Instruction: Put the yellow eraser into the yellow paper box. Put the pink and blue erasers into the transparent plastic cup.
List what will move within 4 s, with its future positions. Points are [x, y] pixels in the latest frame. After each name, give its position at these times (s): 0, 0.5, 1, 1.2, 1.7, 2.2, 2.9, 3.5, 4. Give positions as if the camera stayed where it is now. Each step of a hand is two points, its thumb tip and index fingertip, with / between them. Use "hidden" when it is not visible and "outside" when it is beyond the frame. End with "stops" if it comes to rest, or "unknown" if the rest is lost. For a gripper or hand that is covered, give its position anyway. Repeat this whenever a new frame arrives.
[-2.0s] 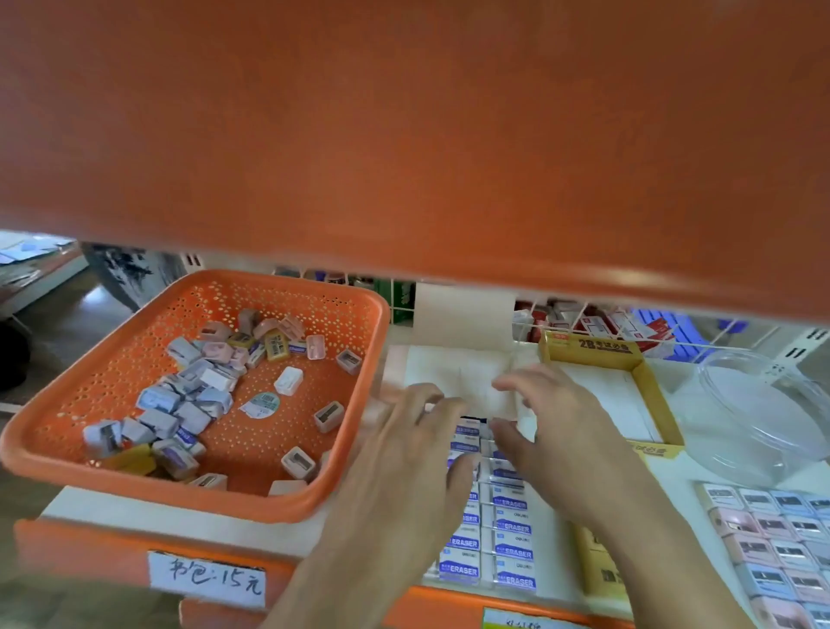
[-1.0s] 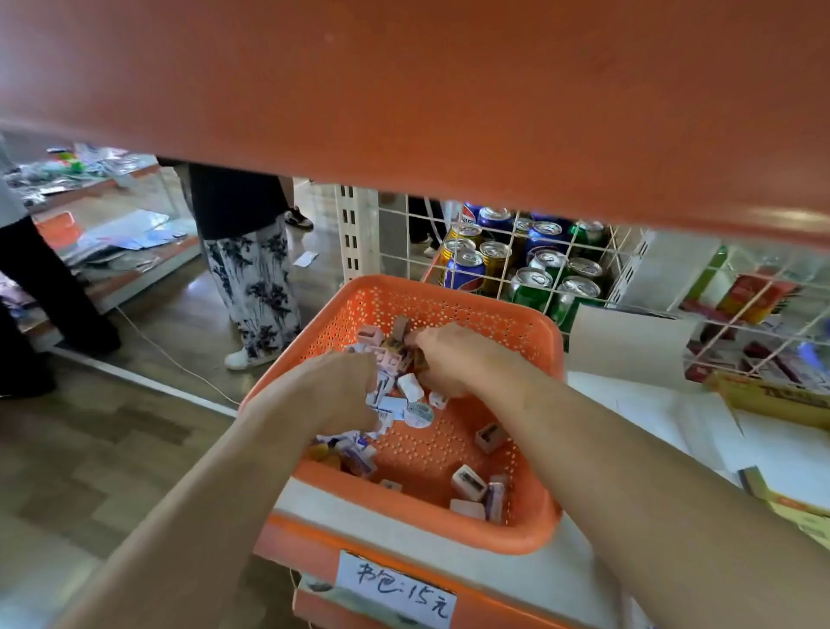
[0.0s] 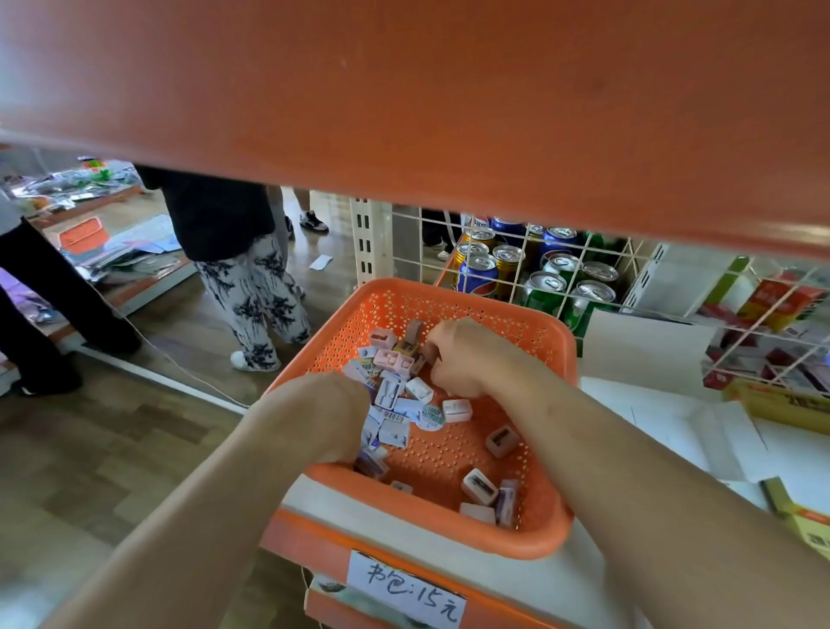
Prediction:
yellow 2B eraser: [412, 350] [468, 373] [527, 405] [583, 409] [768, 545] outside outside outside outside
yellow 2B eraser: hidden hidden [467, 458] [570, 417] [794, 547] outside outside outside outside
right hand: [437, 366]/[431, 358] [466, 356]/[446, 351] [546, 394]/[536, 379] [618, 417]/[610, 392] outside outside outside outside outside

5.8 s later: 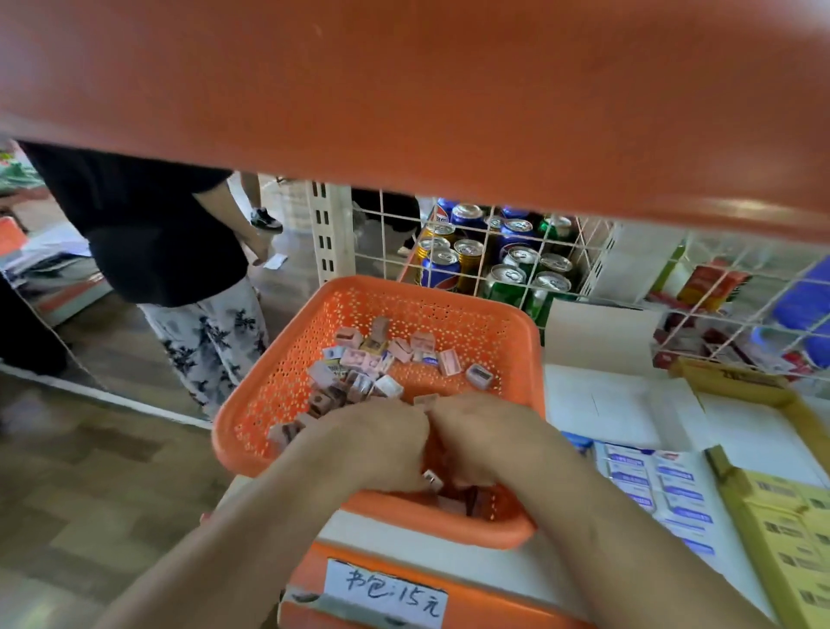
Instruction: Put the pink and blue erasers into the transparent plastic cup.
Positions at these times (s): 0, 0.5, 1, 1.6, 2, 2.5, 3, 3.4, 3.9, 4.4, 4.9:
white pencil sharpener: hidden [484, 388] [484, 406] [696, 444] outside outside outside outside outside hidden hidden
white pencil sharpener: hidden hidden [446, 474] [670, 415] outside outside outside outside outside hidden hidden
right hand: [447, 456]/[423, 420] [482, 400]/[455, 367] [481, 419]/[457, 380] [673, 455]/[673, 427] outside outside outside outside outside outside [744, 478]/[693, 422]

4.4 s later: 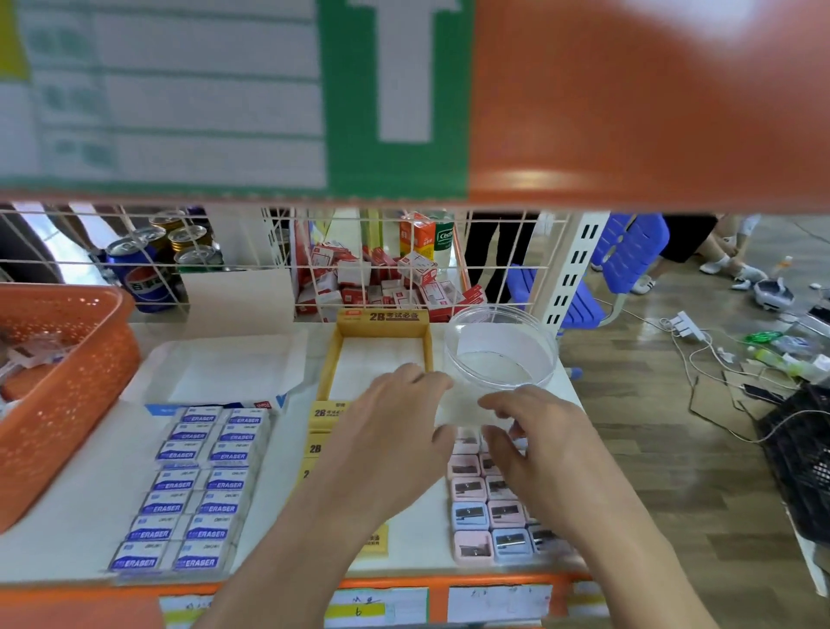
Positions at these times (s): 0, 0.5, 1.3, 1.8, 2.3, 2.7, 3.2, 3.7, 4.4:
white pencil sharpener: hidden hidden hidden outside [192, 375] [338, 422] [455, 440] [470, 466] [465, 458]
pale pencil sharpener: hidden hidden hidden outside [209, 384] [391, 413] [509, 446] [505, 461] [501, 458]
left hand: [459, 397]/[463, 347] [36, 431]/[61, 411] outside/[7, 405] outside [174, 374]/[192, 398] [333, 396]/[360, 400] [455, 448]/[462, 413] [470, 460]/[472, 446] [462, 457]/[463, 432]
right hand: [484, 429]/[470, 402] [123, 418]/[124, 374] [3, 406]/[20, 389] outside [176, 396]/[133, 360] [356, 418]/[367, 408] [508, 456]/[496, 437] [502, 469]/[492, 440] [502, 465]/[512, 456]

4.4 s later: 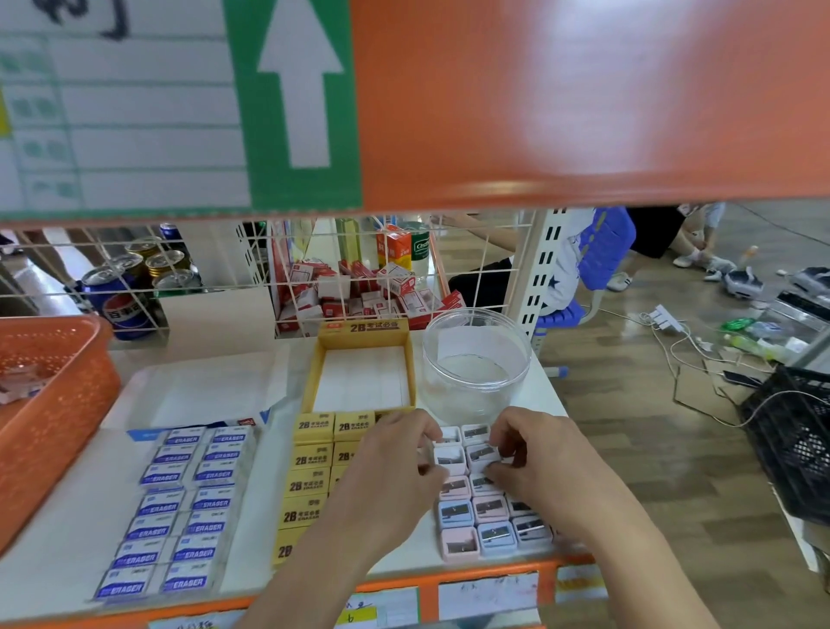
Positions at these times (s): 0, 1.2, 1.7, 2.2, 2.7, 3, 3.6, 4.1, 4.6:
pale blue pencil sharpener: hidden hidden hidden hidden hidden outside [78, 423] [387, 478] [445, 489]
pale blue pencil sharpener: hidden hidden hidden hidden hidden outside [209, 440] [464, 479] [489, 479]
left hand: [445, 456]/[445, 432] [405, 416]/[395, 357] outside outside outside outside [134, 440]/[150, 416] [410, 479]/[421, 449] [456, 493]/[467, 460]
right hand: [485, 462]/[493, 451] [433, 419]/[427, 370] [11, 442]/outside outside outside outside [171, 461]/[204, 436] [443, 491]/[466, 485] [485, 493]/[485, 472]

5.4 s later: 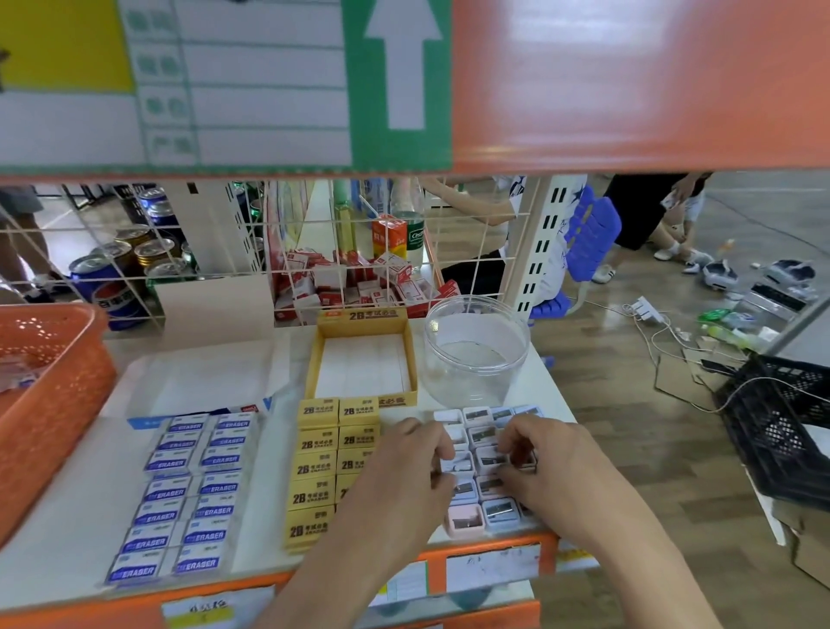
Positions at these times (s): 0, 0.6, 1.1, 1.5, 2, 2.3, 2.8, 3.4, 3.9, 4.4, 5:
left hand: [464, 461]/[462, 452] [465, 458]/[464, 461] [463, 439]/[462, 454] [474, 455]/[472, 455] [465, 462]/[464, 439] [465, 461]/[458, 444] [444, 427]/[435, 405] outside outside outside outside
right hand: [494, 465]/[494, 456] [487, 463]/[498, 454] [489, 466]/[490, 447] [463, 475]/[474, 468] [480, 466]/[482, 420] [483, 463]/[480, 406] [471, 422]/[468, 380] outside outside outside outside

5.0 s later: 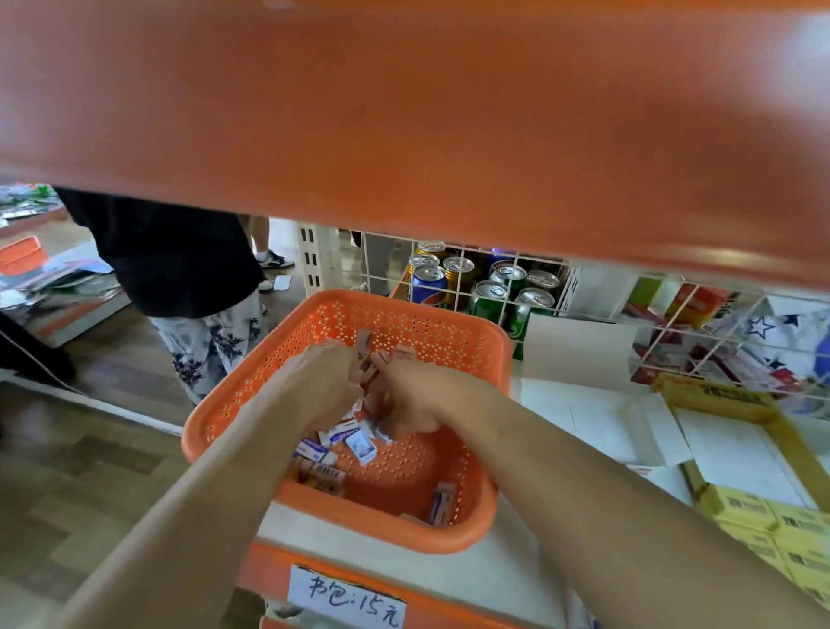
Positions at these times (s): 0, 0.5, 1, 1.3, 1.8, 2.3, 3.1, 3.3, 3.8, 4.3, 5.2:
pale blue pencil sharpener: hidden [388, 349] outside outside outside outside outside outside outside hidden hidden
blue pencil sharpener: hidden [448, 340] outside outside outside outside outside outside outside hidden hidden
left hand: [340, 373]/[345, 384] [389, 345]/[405, 327] outside outside outside outside outside outside outside [785, 533]/[731, 501] [336, 466]/[330, 445]
right hand: [386, 425]/[381, 412] [436, 339]/[437, 332] outside outside outside outside outside outside outside [803, 547]/[764, 482] [362, 446]/[379, 431]

